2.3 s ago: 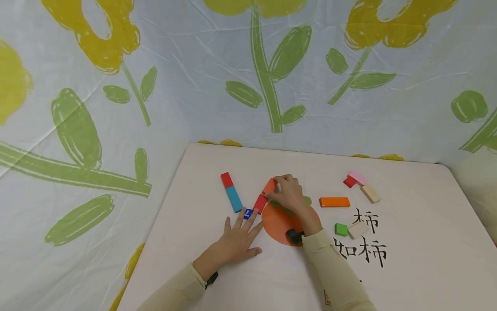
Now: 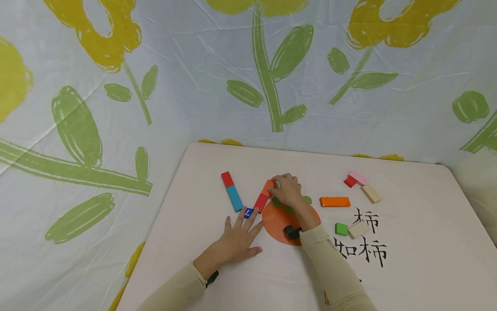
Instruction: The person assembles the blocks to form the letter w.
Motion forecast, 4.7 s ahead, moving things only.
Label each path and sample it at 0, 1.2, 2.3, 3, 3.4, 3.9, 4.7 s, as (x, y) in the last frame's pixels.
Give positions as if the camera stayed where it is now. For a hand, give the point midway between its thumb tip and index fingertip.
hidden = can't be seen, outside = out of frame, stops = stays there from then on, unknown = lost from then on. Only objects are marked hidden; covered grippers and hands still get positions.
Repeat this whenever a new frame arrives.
right hand: (271, 185) (271, 185) (323, 186) (360, 182) (360, 185) (360, 186) (352, 181)

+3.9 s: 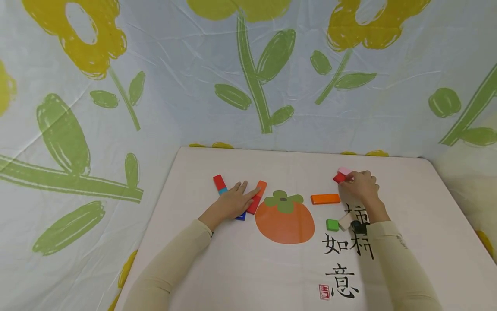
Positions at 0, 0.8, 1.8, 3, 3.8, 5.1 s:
small red square block: (339, 178) (332, 175) (280, 176) (271, 181) stops
right hand: (348, 182) (340, 178) (286, 178) (277, 181) (276, 181) (306, 182)

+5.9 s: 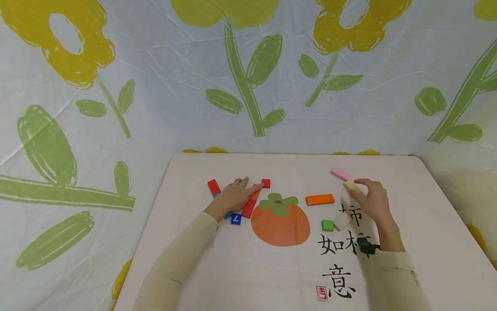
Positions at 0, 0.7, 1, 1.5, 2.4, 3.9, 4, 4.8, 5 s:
tan wooden block: (351, 187) (352, 188) (352, 188) (352, 188) (338, 185) (278, 190) stops
right hand: (355, 186) (362, 192) (361, 194) (361, 195) (347, 189) (285, 197) stops

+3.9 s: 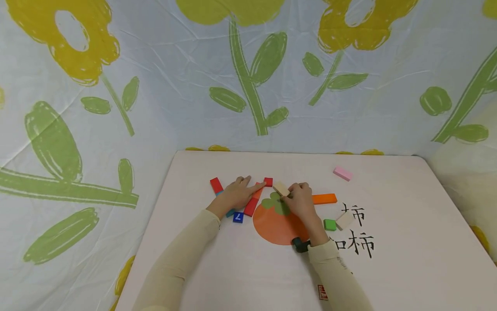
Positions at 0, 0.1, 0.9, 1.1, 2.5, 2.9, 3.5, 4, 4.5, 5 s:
right hand: (287, 196) (287, 197) (286, 197) (285, 197) (285, 198) (285, 197) (286, 197) (311, 197) (347, 208) (352, 220)

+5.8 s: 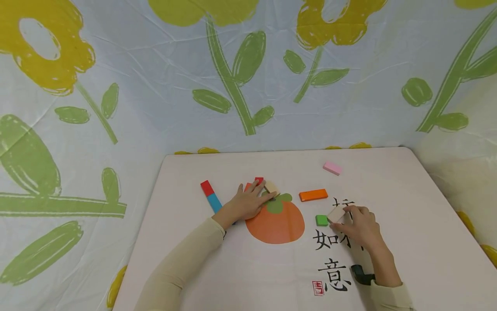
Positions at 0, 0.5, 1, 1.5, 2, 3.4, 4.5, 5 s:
pale cream wooden block: (336, 213) (327, 206) (304, 198) (289, 201) (284, 205) stops
right hand: (341, 219) (332, 209) (308, 200) (292, 202) (287, 206) (289, 204) (290, 212) (290, 212)

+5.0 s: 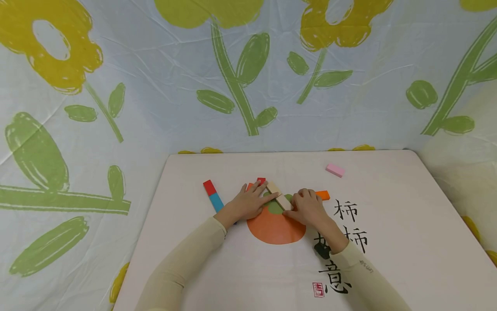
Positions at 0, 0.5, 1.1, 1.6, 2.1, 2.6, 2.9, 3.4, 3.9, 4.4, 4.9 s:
small green square block: (323, 222) (323, 222) (323, 222) (323, 222) (323, 222) (323, 222) (323, 222) (324, 223) (316, 215) (306, 214) (301, 213)
right hand: (291, 213) (292, 213) (291, 210) (308, 203) (325, 213) (325, 223) (327, 225) (328, 226) (322, 219) (310, 217) (305, 215)

